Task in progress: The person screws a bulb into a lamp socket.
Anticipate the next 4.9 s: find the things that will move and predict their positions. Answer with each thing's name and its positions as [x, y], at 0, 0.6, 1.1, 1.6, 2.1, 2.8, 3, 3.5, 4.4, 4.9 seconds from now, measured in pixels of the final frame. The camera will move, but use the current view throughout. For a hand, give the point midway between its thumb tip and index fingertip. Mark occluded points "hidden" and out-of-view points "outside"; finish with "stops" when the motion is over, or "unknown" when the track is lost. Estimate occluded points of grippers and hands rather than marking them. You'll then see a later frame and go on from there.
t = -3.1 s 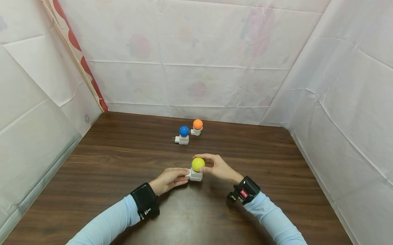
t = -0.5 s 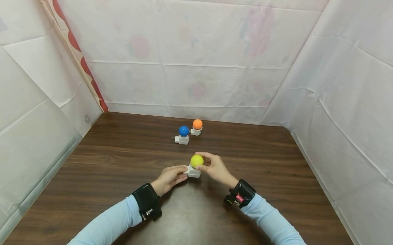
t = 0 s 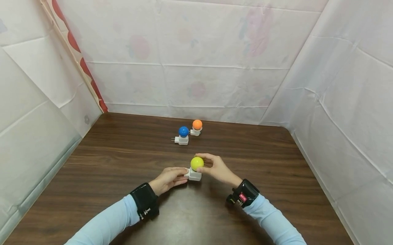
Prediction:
yellow light bulb: [197, 163] [198, 165] [196, 163] [196, 163] [196, 165] [195, 162] [196, 163] [195, 161] [203, 160] [205, 148]
white plug-in lamp socket: [194, 176] [195, 177] [193, 174] [193, 174] [192, 176] [191, 173] [192, 173] [193, 172] [201, 170] [203, 157]
left hand: [182, 172] [183, 171] [181, 169] [181, 169] [181, 170] [179, 167] [180, 168] [182, 166] [189, 172] [191, 161]
right hand: [190, 162] [190, 165] [189, 162] [189, 162] [188, 164] [188, 162] [188, 162] [192, 167] [199, 167] [201, 155]

